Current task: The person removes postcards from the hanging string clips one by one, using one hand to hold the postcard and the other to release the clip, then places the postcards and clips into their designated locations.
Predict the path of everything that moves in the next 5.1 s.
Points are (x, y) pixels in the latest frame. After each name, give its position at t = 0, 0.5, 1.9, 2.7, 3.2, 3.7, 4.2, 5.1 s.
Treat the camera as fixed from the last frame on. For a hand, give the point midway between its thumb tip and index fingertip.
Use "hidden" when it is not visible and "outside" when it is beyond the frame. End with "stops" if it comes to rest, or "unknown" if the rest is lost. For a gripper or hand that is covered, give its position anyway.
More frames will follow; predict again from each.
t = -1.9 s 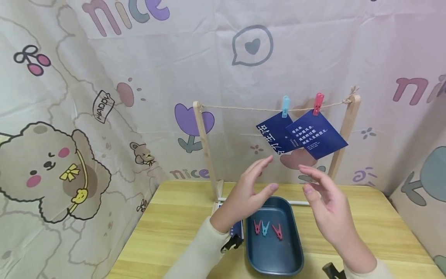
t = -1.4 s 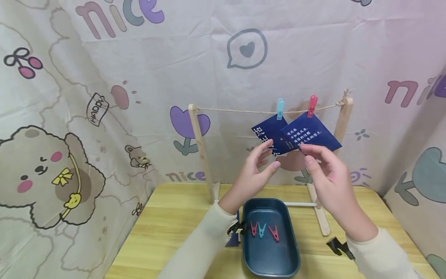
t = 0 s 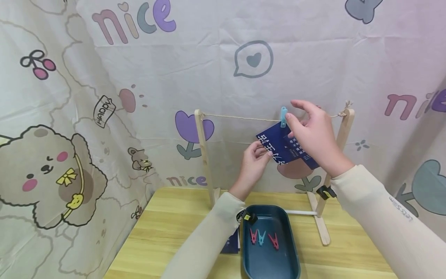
navy postcard with large white characters: (277, 144) (281, 149) (281, 150) (278, 153) (274, 155) (267, 163) (260, 174) (235, 199)
light blue clothespin: (284, 117) (284, 118) (284, 116) (284, 109) (283, 106) (280, 125) (280, 140) (278, 170)
left hand: (268, 149) (268, 151) (267, 151) (263, 155) (259, 156) (253, 164) (245, 174) (220, 197)
right hand: (285, 106) (281, 106) (283, 104) (285, 97) (285, 96) (282, 113) (280, 130) (278, 164)

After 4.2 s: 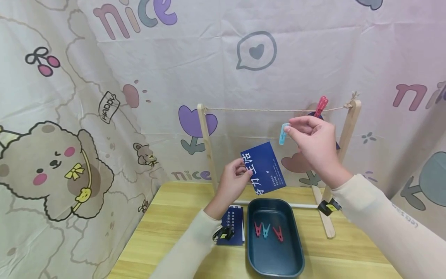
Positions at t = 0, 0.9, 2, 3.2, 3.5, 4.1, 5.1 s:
navy postcard with large white characters: (263, 168) (239, 193) (227, 216) (231, 226) stops
light blue clothespin: (284, 134) (282, 164) (274, 206) (263, 245) (260, 249) (255, 254) hidden
left hand: (248, 168) (223, 192) (212, 210) (217, 219) (217, 219) (216, 220) (214, 220)
right hand: (284, 124) (281, 158) (271, 200) (258, 240) (256, 245) (251, 247) (251, 249)

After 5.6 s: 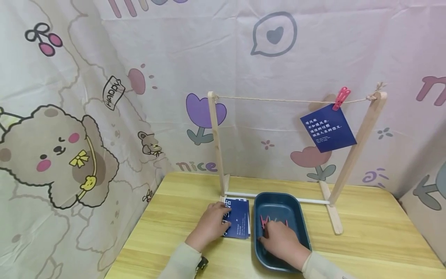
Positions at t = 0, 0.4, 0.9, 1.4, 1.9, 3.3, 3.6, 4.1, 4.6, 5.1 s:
left hand: (226, 218) (230, 218) (234, 219) (233, 219) (246, 238) (248, 227) stops

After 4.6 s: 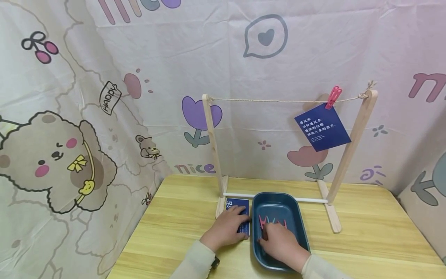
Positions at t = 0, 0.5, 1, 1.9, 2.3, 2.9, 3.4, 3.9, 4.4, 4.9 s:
navy postcard with large white characters: (238, 217) (238, 217) (237, 202) stops
left hand: (246, 230) (247, 227) (245, 207) (279, 166) (293, 153) (305, 137) (309, 142) stops
right hand: (258, 244) (259, 242) (268, 220) (293, 179) (312, 163) (332, 148) (340, 120) (334, 83) (331, 83) (329, 85)

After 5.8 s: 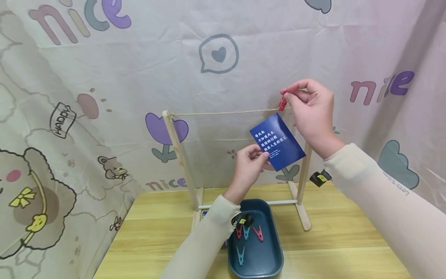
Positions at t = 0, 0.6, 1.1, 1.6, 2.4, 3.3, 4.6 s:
navy postcard with lines of small white text: (277, 142) (258, 156) (242, 166) (228, 177) (219, 188) (214, 201) (209, 216)
red clothespin: (284, 101) (274, 118) (260, 135) (250, 148) (249, 170) (249, 194) (248, 225)
left hand: (265, 153) (246, 163) (232, 172) (217, 181) (206, 191) (201, 204) (195, 217)
right hand: (282, 90) (273, 107) (257, 124) (247, 140) (246, 164) (246, 190) (244, 222)

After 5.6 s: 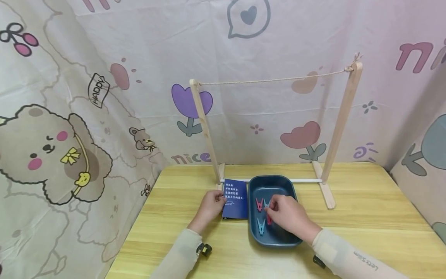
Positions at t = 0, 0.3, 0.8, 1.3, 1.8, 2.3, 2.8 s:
right hand: (264, 213) (265, 217) (266, 222) stops

